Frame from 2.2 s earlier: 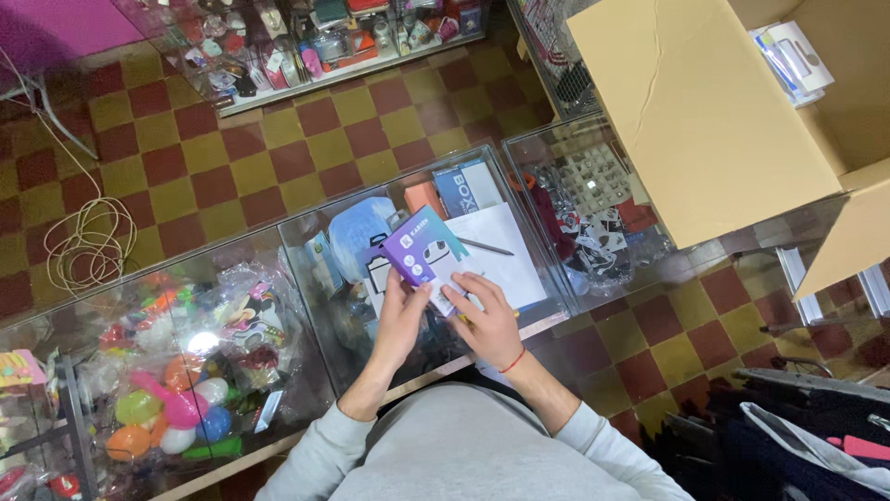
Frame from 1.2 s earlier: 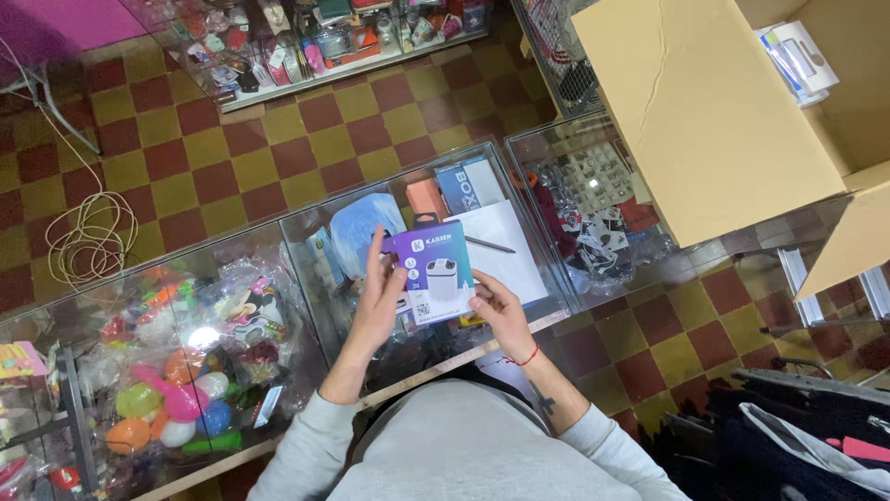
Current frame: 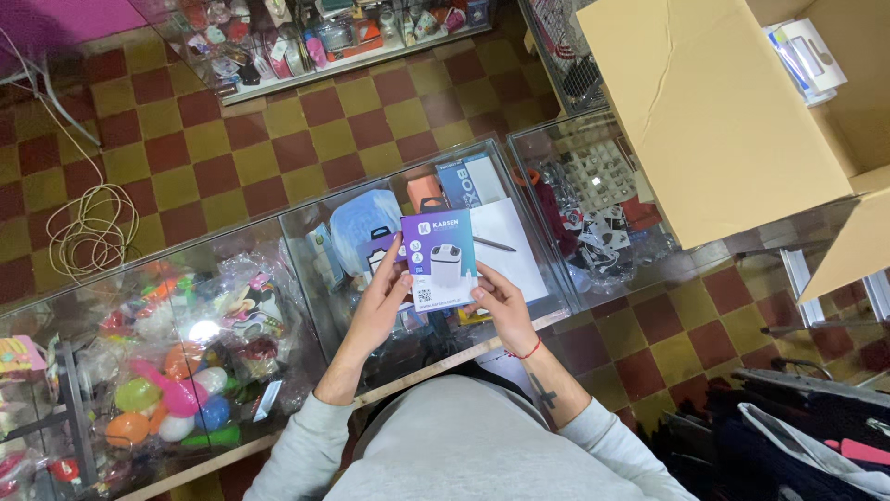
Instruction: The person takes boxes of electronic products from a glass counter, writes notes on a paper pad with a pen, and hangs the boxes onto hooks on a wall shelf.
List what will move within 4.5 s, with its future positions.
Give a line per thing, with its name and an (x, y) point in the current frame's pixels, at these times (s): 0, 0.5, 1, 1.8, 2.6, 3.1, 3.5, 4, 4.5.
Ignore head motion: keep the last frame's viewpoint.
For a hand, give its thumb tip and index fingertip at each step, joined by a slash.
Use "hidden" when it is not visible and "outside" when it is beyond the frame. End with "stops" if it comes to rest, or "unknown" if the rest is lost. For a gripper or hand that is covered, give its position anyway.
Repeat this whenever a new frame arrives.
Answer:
purple and white charger box: (441, 260) (446, 267) (433, 269) (443, 273) (440, 259) (428, 267) (411, 276) stops
left hand: (406, 276)/(397, 237) (418, 284)/(423, 256) (401, 265)/(387, 229) (398, 264)/(402, 258) (413, 274)/(386, 234) (432, 293)/(405, 263) (413, 294)/(383, 268) (400, 292)/(394, 271) (394, 292)/(386, 277)
right hand: (474, 289)/(473, 262) (469, 278)/(465, 253) (468, 281)/(463, 253) (474, 286)/(470, 256) (462, 297)/(472, 270) (443, 323)/(441, 298) (508, 254)/(501, 243) (500, 252)/(494, 243) (488, 257)/(495, 253)

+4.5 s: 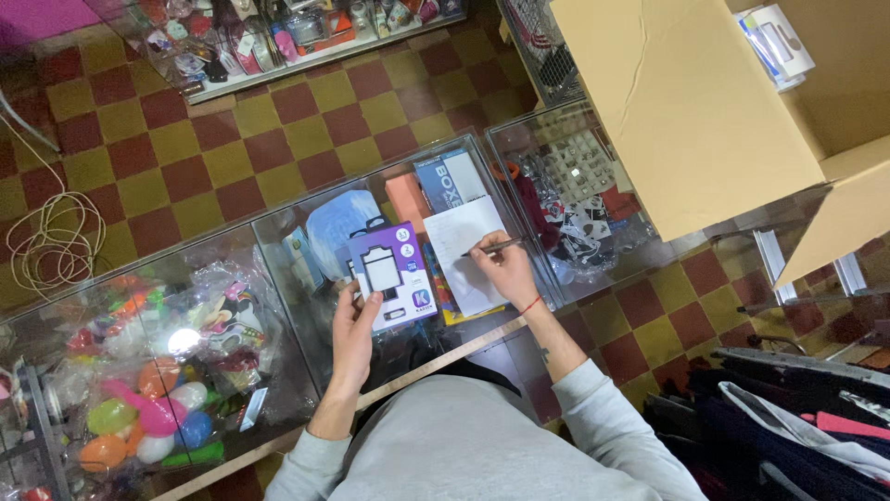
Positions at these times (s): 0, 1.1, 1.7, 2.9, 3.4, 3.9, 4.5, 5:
purple and white charger box: (394, 277) (399, 271) (400, 274) (457, 266) (467, 284) (511, 335) (607, 361) (740, 437)
left hand: (378, 296)/(369, 280) (382, 296)/(375, 275) (385, 299)/(376, 276) (437, 290)/(431, 265) (441, 304)/(443, 277) (478, 341)/(493, 309) (571, 360)/(591, 339) (701, 416)/(708, 403)
right hand: (472, 253)/(479, 250) (472, 259)/(474, 258) (479, 246)/(477, 245) (487, 262)/(491, 247) (511, 278)/(501, 261) (537, 330)/(557, 301) (597, 420)/(609, 373) (726, 495)/(715, 452)

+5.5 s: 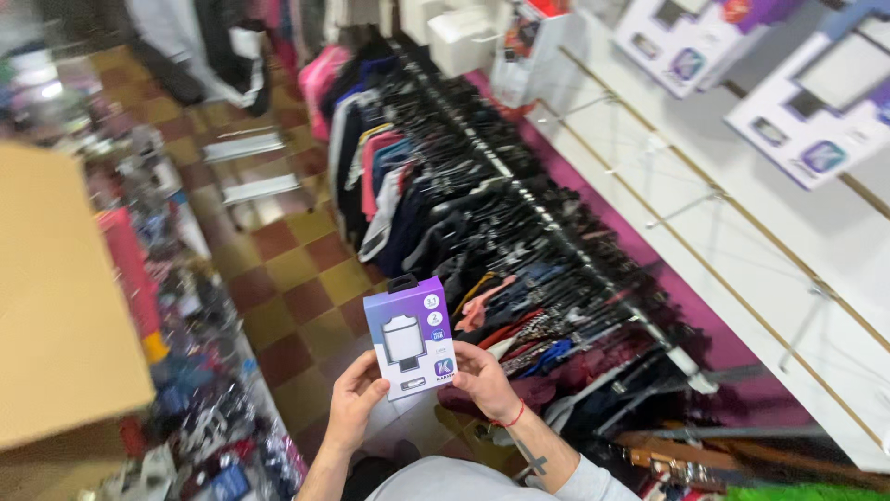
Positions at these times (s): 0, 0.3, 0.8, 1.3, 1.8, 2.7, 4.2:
purple and white charger box: (412, 338) (455, 307) (508, 291) (596, 294) (693, 246) (851, 116) (857, 94)
left hand: (388, 380)/(389, 350) (414, 330)/(428, 307) (457, 293)/(465, 263) (527, 296)/(550, 261) (603, 247)/(639, 203) (702, 137)/(750, 88) (725, 159)/(778, 94)
right hand: (453, 379)/(439, 347) (479, 363)/(476, 321) (511, 360)/(542, 322) (584, 371)/(635, 334) (665, 341)/(718, 313) (786, 233)/(865, 209) (783, 204)/(864, 180)

